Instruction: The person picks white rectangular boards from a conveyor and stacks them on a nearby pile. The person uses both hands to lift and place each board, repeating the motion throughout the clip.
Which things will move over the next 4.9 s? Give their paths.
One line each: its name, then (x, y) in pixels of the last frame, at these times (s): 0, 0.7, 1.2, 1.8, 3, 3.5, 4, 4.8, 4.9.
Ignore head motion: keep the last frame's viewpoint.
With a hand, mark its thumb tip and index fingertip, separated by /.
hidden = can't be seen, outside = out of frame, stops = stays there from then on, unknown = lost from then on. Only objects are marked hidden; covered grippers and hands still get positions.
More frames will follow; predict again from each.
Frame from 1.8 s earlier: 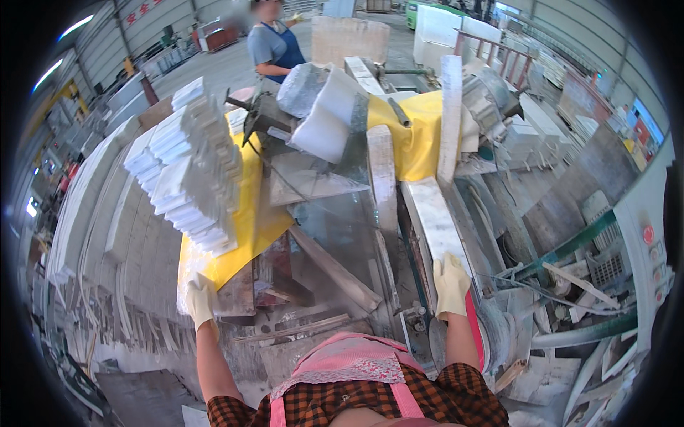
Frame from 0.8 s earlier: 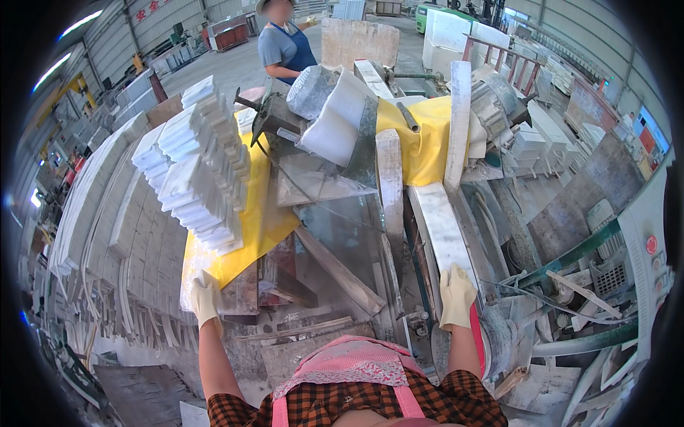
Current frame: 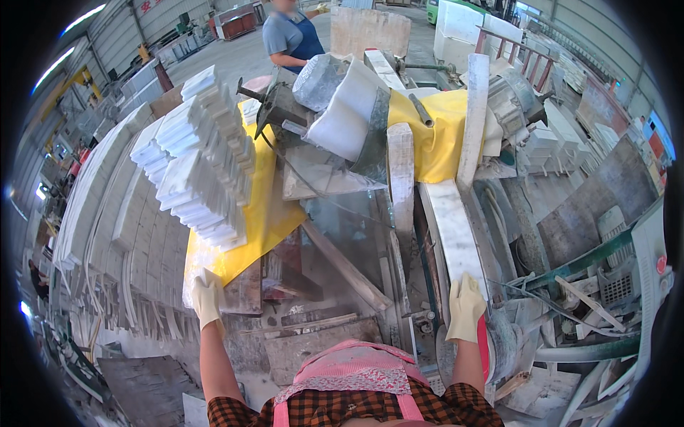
white marble tile: (467, 286) (468, 291) (468, 293) (472, 306) (466, 267) (305, 262) (218, 283) hidden hidden
right hand: (458, 280)/(466, 276) (459, 285)/(467, 281) (459, 288)/(467, 282) (462, 350)/(472, 316) (457, 278)/(460, 254) (316, 259)/(312, 256) (216, 292)/(220, 279) (438, 239)/(452, 219) (438, 241)/(452, 220)

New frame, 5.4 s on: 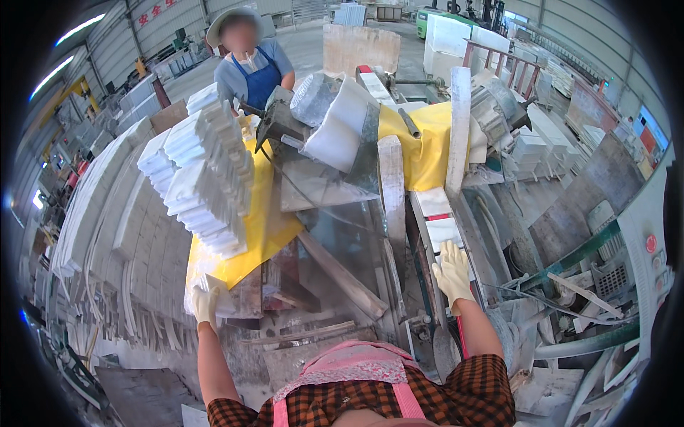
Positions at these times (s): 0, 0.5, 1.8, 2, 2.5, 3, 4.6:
white marble tile: (451, 259) (453, 266) (447, 245) (447, 243) (400, 225) (220, 281) hidden
right hand: (434, 265)/(445, 242) (434, 270)/(446, 247) (443, 266)/(440, 245) (445, 257)/(443, 236) (399, 232)/(404, 219) (222, 288)/(232, 269) (420, 235)/(433, 214)

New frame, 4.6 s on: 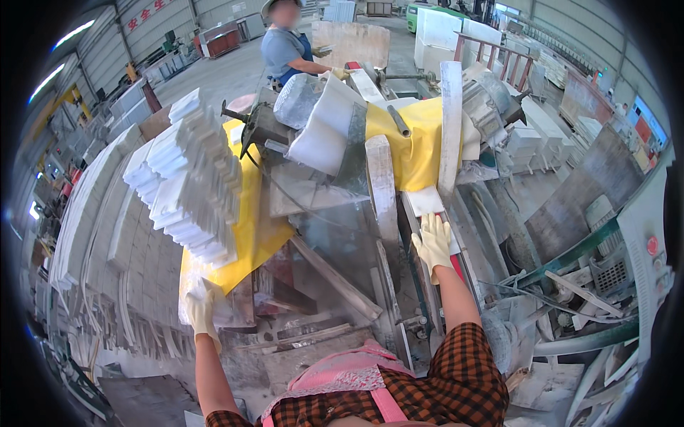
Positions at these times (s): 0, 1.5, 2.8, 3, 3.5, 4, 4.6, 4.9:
white marble tile: (439, 237) (426, 262) hidden hidden hidden hidden hidden hidden
white marble tile: (425, 202) (425, 202) (431, 218) (430, 220) (448, 264) (448, 270) (360, 268) (229, 286)
left hand: (210, 293)/(189, 293) (214, 290)/(192, 290) (212, 296)/(185, 297) (211, 298)/(185, 298) (213, 293)/(187, 294) (214, 292)/(191, 292) (220, 292)/(192, 294) (225, 288)/(197, 293)
right hand: (414, 236)/(426, 214) (422, 270)/(424, 250) (413, 207)/(425, 193) (409, 209)/(423, 193) (424, 257)/(438, 236) (444, 289)/(442, 261) (363, 260)/(362, 244) (231, 286)/(233, 270)

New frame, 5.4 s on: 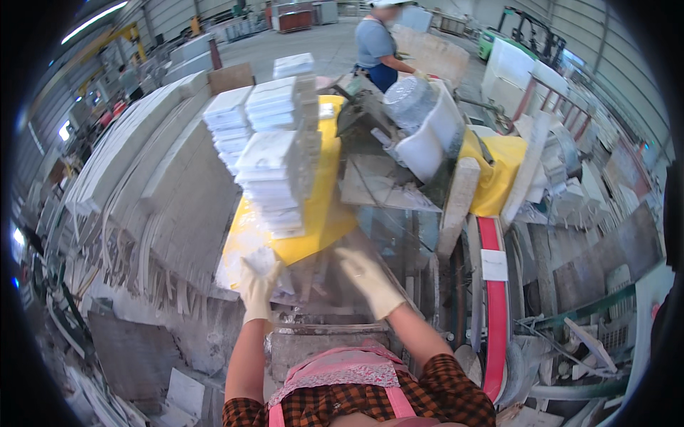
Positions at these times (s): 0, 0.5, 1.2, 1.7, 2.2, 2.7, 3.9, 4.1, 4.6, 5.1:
small stack of white marble tiles: (261, 267) (261, 267) (261, 267) (261, 267) (261, 267) (262, 262) (261, 271) (265, 273) (233, 258) (162, 221)
white marble tile: (494, 265) (491, 268) (493, 289) (496, 287) (316, 259) (277, 265) hidden hidden hidden hidden
left hand: (281, 265)/(239, 258) (265, 263)/(231, 255) (259, 262)/(229, 254) (255, 254)/(229, 247) (276, 265)/(246, 261) (277, 261)/(250, 259) (260, 273)/(259, 276) (259, 273)/(261, 277) (223, 264)/(224, 255) (157, 235)/(158, 210)
right hand: (347, 264)/(344, 250) (474, 256)/(486, 243) (483, 307)/(484, 280) (484, 282)/(488, 270) (316, 250)/(312, 237) (276, 269)/(278, 248) (293, 270)/(295, 262) (293, 280)/(303, 262) (275, 280)/(268, 257) (165, 243)/(168, 239)

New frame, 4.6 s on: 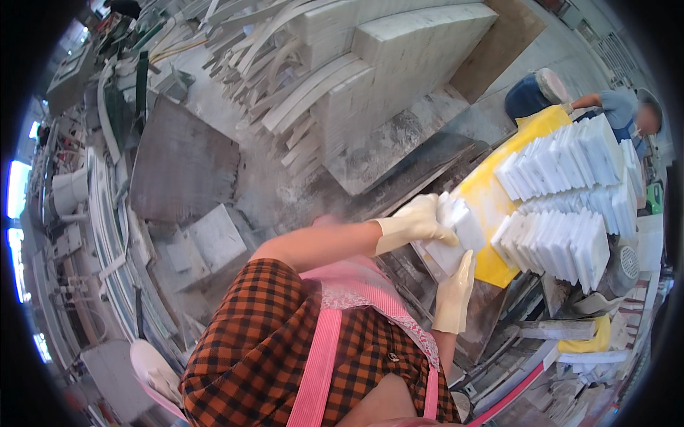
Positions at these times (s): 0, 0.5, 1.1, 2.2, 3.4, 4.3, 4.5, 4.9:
small stack of white marble tiles: (453, 232) (374, 96) (359, 78) (355, 72) (361, 62) stops
left hand: (453, 242)/(440, 210) (362, 95)/(383, 67) (340, 62)/(378, 51) (336, 66)/(374, 51) (353, 61)/(373, 44) (336, 91)/(340, 87) (340, 91)/(340, 89) (344, 91)/(343, 90)
right hand: (451, 269)/(469, 248) (358, 107)/(358, 101) (347, 85)/(368, 82) (343, 87)/(354, 91) (391, 86)/(384, 87) (382, 60)/(390, 63) (392, 61)/(390, 69) (395, 55)/(390, 57)

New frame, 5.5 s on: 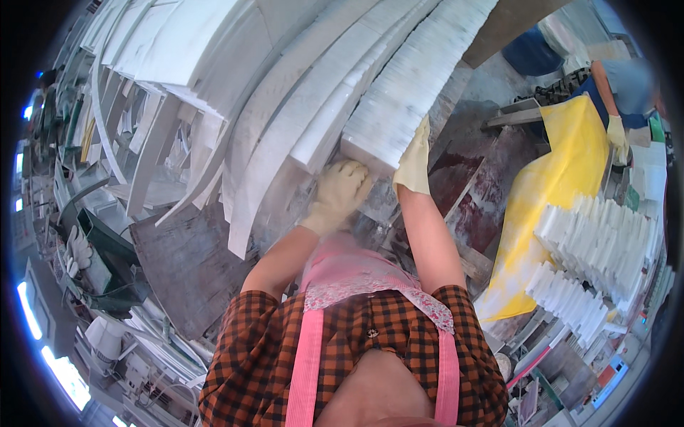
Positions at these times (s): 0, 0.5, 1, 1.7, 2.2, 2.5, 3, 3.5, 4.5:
left hand: (368, 179)/(365, 176) (370, 182)/(367, 178) (370, 179)/(367, 176) (369, 184)/(365, 180) (367, 189)/(362, 185) (369, 188)/(362, 185) (369, 177)/(367, 173) (356, 225)/(360, 218) (388, 171)/(356, 138)
right hand: (429, 113)/(417, 102) (467, 73)/(478, 54) (455, 41)/(456, 29) (518, 21)/(501, 7) outside outside (399, 161)/(413, 128) (382, 157)/(374, 128) (404, 159)/(411, 148)

